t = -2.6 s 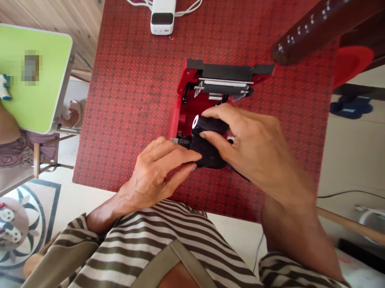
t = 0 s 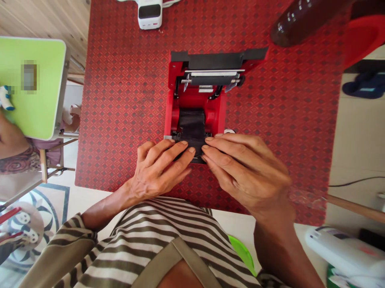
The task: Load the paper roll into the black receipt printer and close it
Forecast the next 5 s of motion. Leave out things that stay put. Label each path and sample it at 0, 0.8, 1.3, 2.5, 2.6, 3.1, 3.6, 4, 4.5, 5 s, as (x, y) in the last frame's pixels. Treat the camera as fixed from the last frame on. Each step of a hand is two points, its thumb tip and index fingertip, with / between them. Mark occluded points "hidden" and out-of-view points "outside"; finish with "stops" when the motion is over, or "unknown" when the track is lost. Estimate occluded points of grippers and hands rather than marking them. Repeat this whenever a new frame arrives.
black and red receipt printer: (199, 107) (197, 119) (198, 121) (197, 121) (197, 122) (198, 122) (198, 122) (197, 122) (199, 109) (199, 108)
left hand: (186, 164)/(194, 152) (182, 159)/(195, 153) (183, 159)/(194, 151) (175, 128)/(168, 101) (176, 127)/(168, 101) (169, 145)/(167, 113) (170, 140)/(169, 114) (170, 139)/(169, 115) (170, 141)/(166, 115) (175, 153)/(166, 114)
right hand: (206, 156)/(189, 149) (214, 118)/(198, 119) (205, 152)/(192, 130) (214, 127)/(230, 106) (215, 127)/(230, 105) (224, 129)/(227, 110) (226, 131)/(227, 109) (220, 135)/(235, 96) (240, 131)/(250, 95) (190, 118)/(182, 120)

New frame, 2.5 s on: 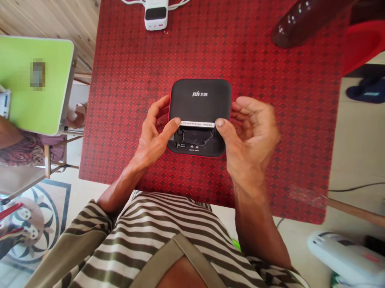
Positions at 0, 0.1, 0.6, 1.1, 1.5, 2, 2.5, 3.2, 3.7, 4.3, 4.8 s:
black and red receipt printer: (199, 117) (199, 117) (200, 117) (200, 117) (199, 117) (201, 104) stops
black paper roll with white end: hidden hidden hidden hidden hidden (193, 115) (188, 116) (191, 113) (308, 65) (235, 99) (235, 98)
left hand: (177, 122)/(172, 97) (178, 121)/(172, 97) (172, 138)/(170, 108) (173, 133)/(172, 109) (173, 132)/(172, 110) (173, 134)/(169, 110) (178, 145)/(170, 109) (180, 149)/(170, 109) (179, 149)/(168, 109) (178, 148)/(166, 108) (176, 149)/(168, 108)
right hand: (215, 121)/(231, 101) (216, 121)/(230, 101) (224, 123)/(228, 105) (227, 125)/(228, 104) (221, 129)/(236, 91) (240, 124)/(250, 90) (192, 115)/(184, 116) (193, 112)/(180, 112) (264, 77)/(299, 66) (221, 103)/(230, 96) (237, 130)/(232, 121)

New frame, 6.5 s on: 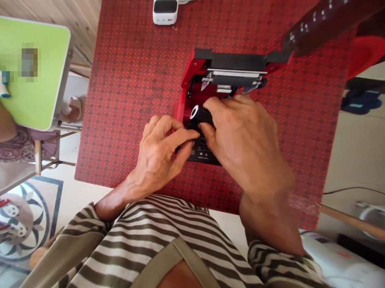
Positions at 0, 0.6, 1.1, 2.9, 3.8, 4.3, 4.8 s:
black and red receipt printer: (214, 106) (214, 106) (214, 106) (212, 107) (211, 122) stops
left hand: (187, 138)/(198, 137) (187, 134)/(197, 132) (199, 140)/(203, 139) (194, 164)/(204, 156) (199, 164)/(206, 155) (198, 165)/(209, 155) (176, 136)/(175, 117)
right hand: (206, 121)/(197, 122) (210, 123)/(193, 122) (213, 139)/(201, 143) (293, 62)/outside (220, 145)/(202, 138) (215, 152)/(205, 133) (248, 149)/(231, 135)

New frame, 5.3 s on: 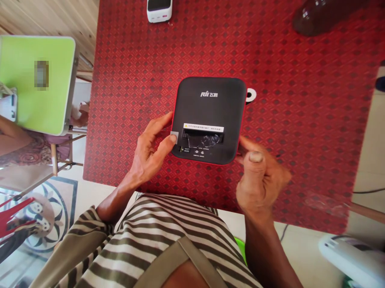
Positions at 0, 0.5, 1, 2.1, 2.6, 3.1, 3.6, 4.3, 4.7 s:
black and red receipt printer: (208, 119) (208, 120) (208, 120) (208, 106) stops
black paper roll with white end: (201, 116) (201, 116) (201, 116) (201, 116) (195, 112) (198, 112) (310, 110) (241, 134) (243, 134)
left hand: (177, 135)/(179, 115) (177, 133)/(176, 117) (175, 133)/(175, 116) (176, 136)/(174, 116) (193, 179)/(172, 111) (195, 175)/(172, 110) stops
right hand: (245, 151)/(228, 135) (246, 146)/(230, 134) (243, 145)/(228, 135) (222, 128)/(209, 119) (198, 108)/(187, 110) (203, 112)/(190, 109) (272, 115)/(294, 92) (233, 144)/(238, 123) (237, 107)/(243, 89)

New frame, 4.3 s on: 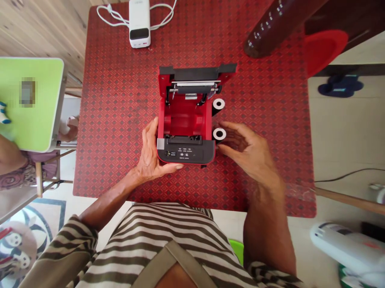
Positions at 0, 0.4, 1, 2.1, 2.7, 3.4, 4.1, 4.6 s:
black paper roll with white end: (218, 106) (217, 106) (316, 100) (173, 123) (172, 121) (178, 122) (172, 124) (177, 124)
left hand: (181, 178)/(156, 121) (182, 177)/(156, 121) (178, 183)/(150, 119) (176, 159)/(184, 148) (170, 153)/(183, 142) (157, 145)/(161, 142) (186, 156)/(184, 127) (190, 174)/(188, 141)
right hand: (215, 146)/(216, 128) (214, 115)/(216, 100) (267, 116)/(286, 106) (187, 127)/(179, 128) (191, 123)/(183, 129) (185, 122)/(179, 128) (193, 142)/(180, 147) (196, 149)/(180, 146)

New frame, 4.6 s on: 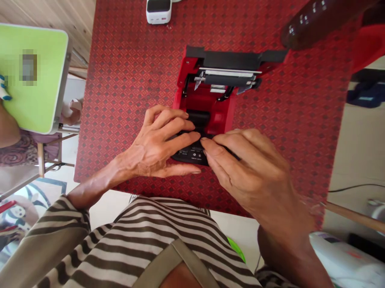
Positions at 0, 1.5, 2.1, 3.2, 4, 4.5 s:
black and red receipt printer: (208, 108) (205, 122) (205, 122) (202, 123) (205, 123) (206, 108)
left hand: (200, 176)/(201, 139) (189, 159)/(195, 155) (198, 171)/(199, 151) (175, 140)/(170, 115) (174, 134)/(171, 115) (175, 137)/(170, 116)
right hand: (210, 149)/(192, 144) (225, 144)/(197, 129) (223, 152)/(201, 127) (247, 148)/(261, 121) (236, 160)/(234, 150) (247, 153)/(240, 144)

